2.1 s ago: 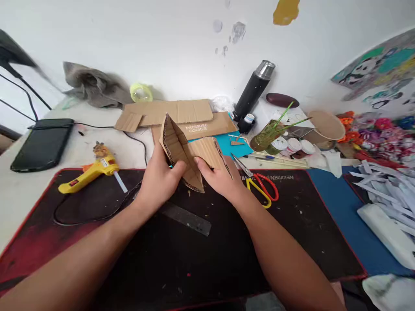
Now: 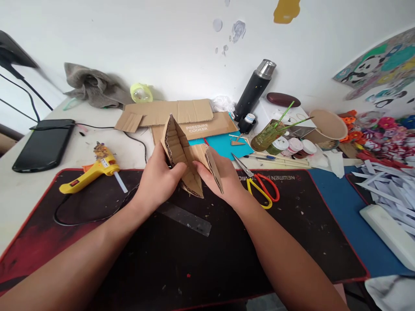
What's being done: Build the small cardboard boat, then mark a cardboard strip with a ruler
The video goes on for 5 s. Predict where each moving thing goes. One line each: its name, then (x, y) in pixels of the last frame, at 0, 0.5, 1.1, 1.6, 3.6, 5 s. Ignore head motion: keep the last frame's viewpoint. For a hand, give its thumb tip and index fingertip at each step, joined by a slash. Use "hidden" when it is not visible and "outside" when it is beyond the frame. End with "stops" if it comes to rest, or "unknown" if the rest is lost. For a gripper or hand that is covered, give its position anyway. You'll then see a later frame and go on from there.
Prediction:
left hand: (183, 164)/(177, 149) (184, 167)/(178, 152) (186, 165)/(183, 149) (187, 166)/(183, 148) (187, 147)/(180, 137) unknown
right hand: (197, 162)/(197, 160) (198, 164)/(194, 159) (197, 162)/(195, 160) (197, 160)/(196, 158) (191, 163)/(189, 145) (205, 153)/(193, 132)

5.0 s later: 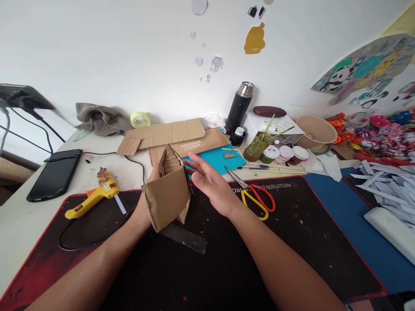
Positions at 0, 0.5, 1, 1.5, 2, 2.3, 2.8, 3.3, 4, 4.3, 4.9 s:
small cardboard boat with canopy: hidden (162, 173) (180, 177) (185, 193) (180, 190) (177, 168) (185, 176) (182, 186) stops
right hand: (190, 172)/(184, 152) (192, 174)/(187, 149) (196, 176)/(187, 176) (201, 177)/(192, 176) (198, 168)/(196, 164) (199, 160)/(192, 155) (185, 170)/(185, 168) (178, 176)/(179, 173) (184, 177)/(181, 178) stops

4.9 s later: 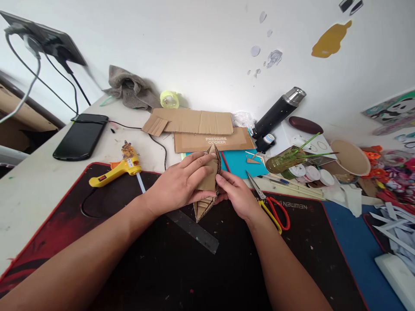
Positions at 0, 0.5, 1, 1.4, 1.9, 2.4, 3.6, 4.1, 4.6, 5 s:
small cardboard boat with canopy: (207, 183) (206, 182) (206, 183) (205, 183) (209, 182) (206, 177) (206, 174) (202, 179) (201, 181) (203, 182)
left hand: (215, 197)/(214, 174) (216, 198)/(213, 178) (218, 203)/(215, 178) (224, 206)/(229, 164) (201, 158)/(207, 149) (214, 178)/(209, 157) (214, 177)/(202, 152) (206, 166)/(202, 160) (210, 168)/(201, 161) (210, 172)/(204, 159)
right hand: (213, 174)/(204, 175) (212, 174)/(204, 173) (212, 174)/(204, 173) (212, 171)/(203, 175) (219, 170)/(206, 172) (217, 170)/(209, 167) (211, 184)/(217, 182) (213, 188)/(214, 187) (213, 189)/(215, 188) (218, 187)/(217, 189)

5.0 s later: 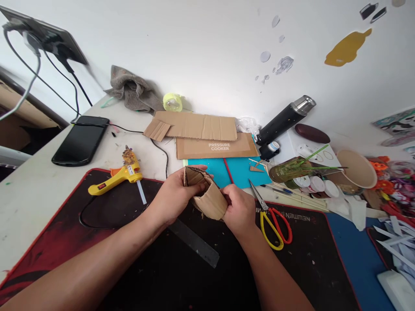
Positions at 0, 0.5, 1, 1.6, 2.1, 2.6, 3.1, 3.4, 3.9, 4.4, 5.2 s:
small cardboard boat with canopy: (206, 192) (205, 192) (204, 188) (208, 192) (201, 200) (201, 194) (202, 195) (206, 186) (207, 187) (208, 188) (204, 189)
left hand: (213, 184)/(208, 168) (214, 186)/(207, 164) (212, 181)/(205, 168) (196, 154)/(196, 152) (192, 186)/(201, 187) (188, 184)/(196, 186) (185, 183)/(193, 186) (186, 175)/(192, 174) (189, 179)/(195, 177) stops
right hand: (220, 197)/(220, 199) (218, 198)/(220, 206) (216, 198)/(216, 189) (220, 194)/(212, 188) (217, 196)/(209, 195) (220, 193)/(213, 194) (219, 194)/(211, 193) (233, 179)/(226, 176) (218, 184)/(215, 190) (219, 183)/(215, 190) (211, 179)/(215, 191)

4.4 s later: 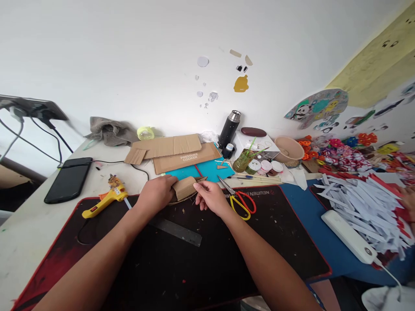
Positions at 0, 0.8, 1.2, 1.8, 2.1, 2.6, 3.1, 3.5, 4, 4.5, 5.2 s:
small cardboard boat with canopy: (185, 190) (183, 191) (183, 191) (184, 190) (185, 190) (186, 187) (187, 187) (187, 188) (189, 174) (191, 166) (178, 168)
left hand: (168, 187)/(175, 186) (169, 187)/(175, 187) (169, 186)/(168, 195) (176, 186)/(173, 196) (175, 186)/(172, 197) (189, 191)/(182, 173) (187, 196)/(184, 174) (186, 198)/(186, 174) (178, 170)/(168, 157) (183, 167)/(187, 169) (176, 162)/(176, 164)
right hand: (191, 182)/(192, 190) (186, 181)/(191, 190) (188, 181)/(193, 189) (188, 182)/(193, 191) (188, 183)/(193, 191) (197, 181)/(195, 182) (209, 184)/(207, 181) (198, 196)/(201, 180) (202, 180)/(206, 177) (199, 173)/(207, 168) (202, 171)/(191, 174)

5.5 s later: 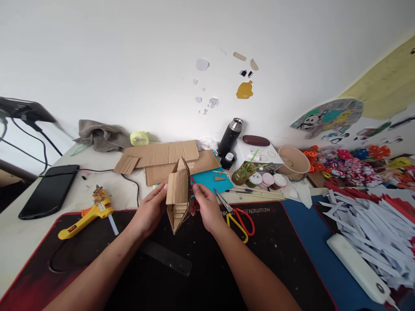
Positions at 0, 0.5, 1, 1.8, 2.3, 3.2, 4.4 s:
small cardboard boat with canopy: (178, 194) (180, 198) (184, 196) (180, 198) (171, 191) (176, 195) (186, 194)
left hand: (172, 184)/(176, 184) (175, 188)/(183, 189) (177, 187)/(185, 186) unknown
right hand: (192, 184)/(187, 191) (191, 190)/(187, 194) (193, 188)/(188, 193) (189, 193)/(187, 193) (195, 187)/(191, 184) (181, 195)/(184, 185) (199, 186)/(202, 203)

